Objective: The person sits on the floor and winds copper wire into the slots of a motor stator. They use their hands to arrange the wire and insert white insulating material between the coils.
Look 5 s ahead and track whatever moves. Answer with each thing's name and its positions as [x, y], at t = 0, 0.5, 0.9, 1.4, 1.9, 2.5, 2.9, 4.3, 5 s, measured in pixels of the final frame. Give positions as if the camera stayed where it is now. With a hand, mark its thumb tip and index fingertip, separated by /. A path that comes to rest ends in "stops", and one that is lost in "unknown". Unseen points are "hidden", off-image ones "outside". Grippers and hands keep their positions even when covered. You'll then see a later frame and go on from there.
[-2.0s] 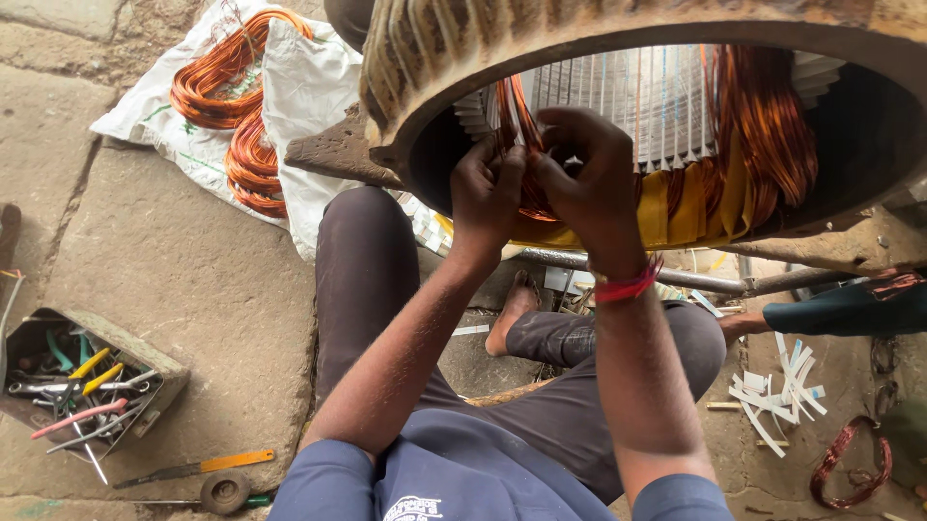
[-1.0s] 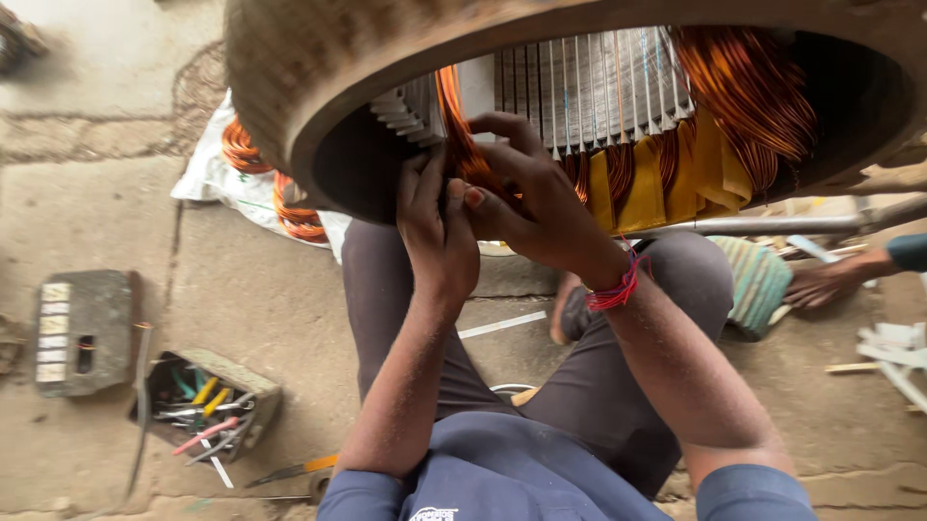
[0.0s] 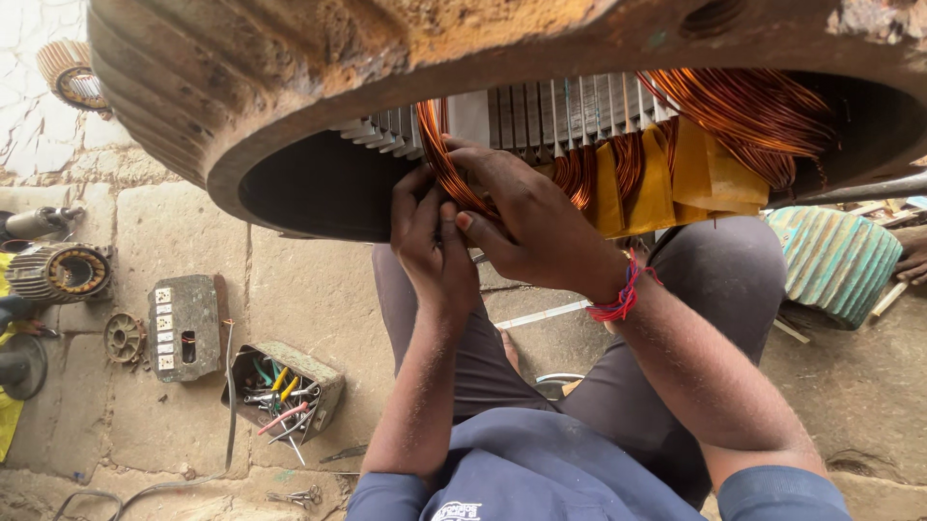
copper wire coil: [443, 171] [439, 158] [439, 148] [443, 152] [444, 153] [444, 170] stops
left hand: [443, 197]/[449, 170] [478, 150]/[438, 154] [456, 160]/[428, 147] [471, 175]/[440, 148] [465, 170]/[450, 158] [470, 183]/[450, 173] [467, 185]/[449, 183] [465, 189]/[444, 167] [469, 193]/[444, 161]
right hand: [464, 219]/[451, 151] [481, 232]/[454, 163] [487, 223]/[459, 138] [505, 195]/[476, 114] [487, 195]/[463, 121] [496, 196]/[472, 136] [492, 206]/[462, 144] [500, 212]/[470, 157] [505, 214]/[474, 153]

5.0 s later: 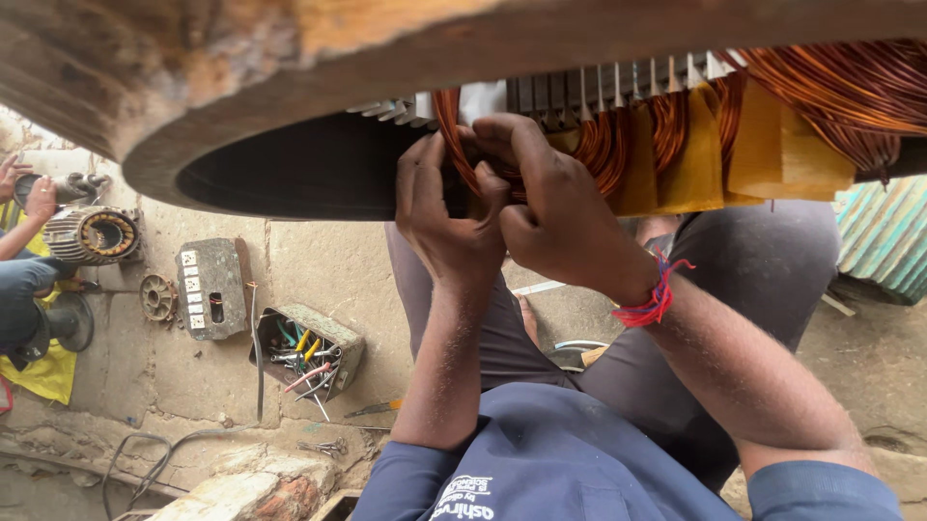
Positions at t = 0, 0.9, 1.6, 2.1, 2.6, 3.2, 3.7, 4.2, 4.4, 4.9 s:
copper wire coil: [455, 148] [467, 139] [465, 138] [467, 127] stops
left hand: [480, 169]/[451, 132] [490, 167]/[460, 134] [490, 173]/[459, 133] [492, 161]/[467, 131] [481, 151]/[462, 140] [483, 155]/[464, 135] [484, 153]/[471, 151] stops
right hand: [518, 193]/[485, 123] [515, 195]/[488, 142] [515, 211]/[489, 141] [535, 202]/[499, 144] [530, 201]/[501, 128] [515, 209]/[480, 116] [513, 219]/[482, 119] [511, 224]/[482, 129] [518, 216]/[486, 127] [515, 217]/[482, 130]

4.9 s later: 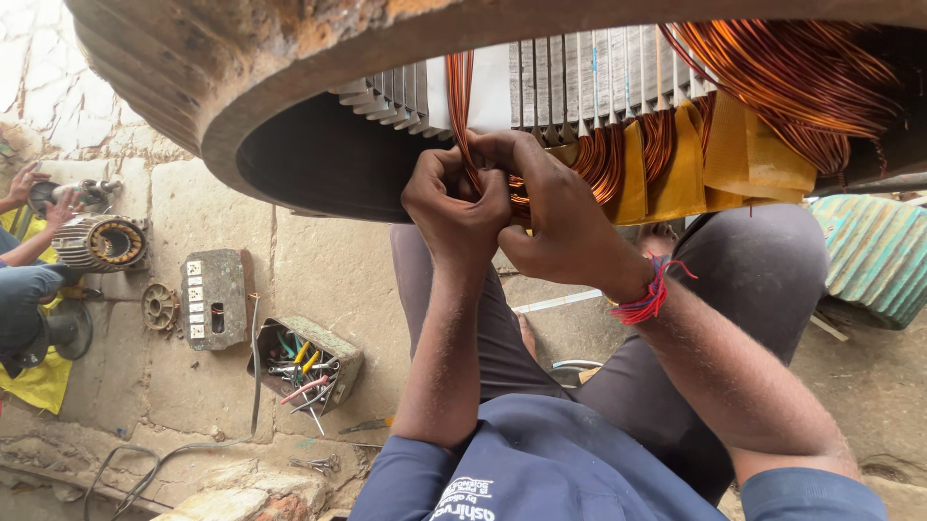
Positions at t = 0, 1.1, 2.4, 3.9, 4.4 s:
copper wire coil: [462, 136] [472, 132] [460, 126] [467, 165] [456, 139]
left hand: [487, 169]/[474, 163] [487, 150]/[478, 167] [494, 159]/[470, 166] [499, 184]/[477, 181] [487, 180]/[470, 190]
right hand: [511, 220]/[479, 138] [525, 221]/[491, 146] [497, 242]/[486, 170] [514, 237]/[479, 160] [508, 251]/[474, 161]

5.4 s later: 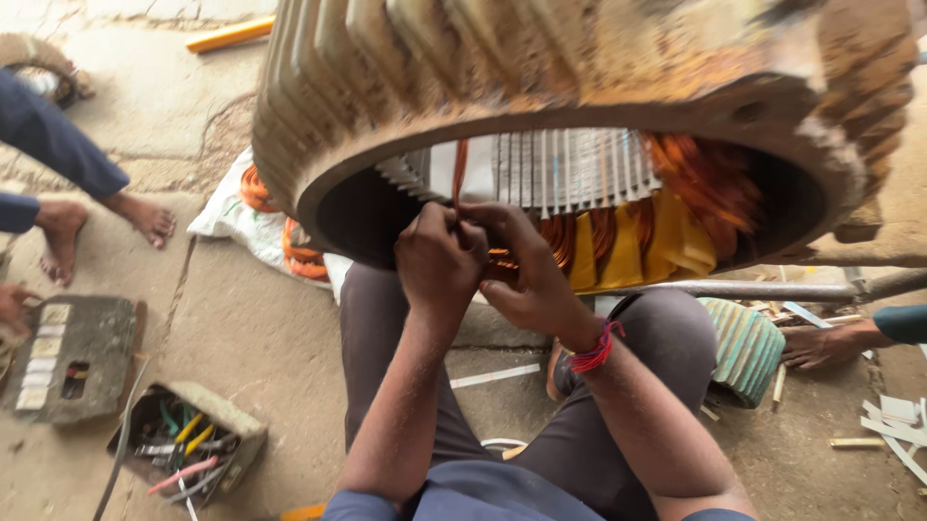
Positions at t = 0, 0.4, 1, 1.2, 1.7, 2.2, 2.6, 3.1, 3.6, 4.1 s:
copper wire coil: [458, 188] [475, 184] [484, 182] [482, 180] [476, 185] [472, 186] [469, 194] [466, 192] [469, 197] [470, 201]
left hand: [466, 222]/[455, 226] [484, 218]/[467, 217] [486, 221]/[468, 206] [482, 218]/[466, 210] [471, 212]/[462, 215] [477, 216]/[463, 217] [478, 222]/[460, 225] [480, 224]/[471, 217] [486, 230]/[474, 228] [485, 229]/[480, 222]
right hand: [489, 283]/[472, 213] [504, 273]/[489, 208] [501, 278]/[499, 203] [504, 274]/[502, 205] [498, 278]/[502, 213] [499, 283]/[493, 213] [490, 286]/[492, 213] [499, 286]/[481, 210] stops

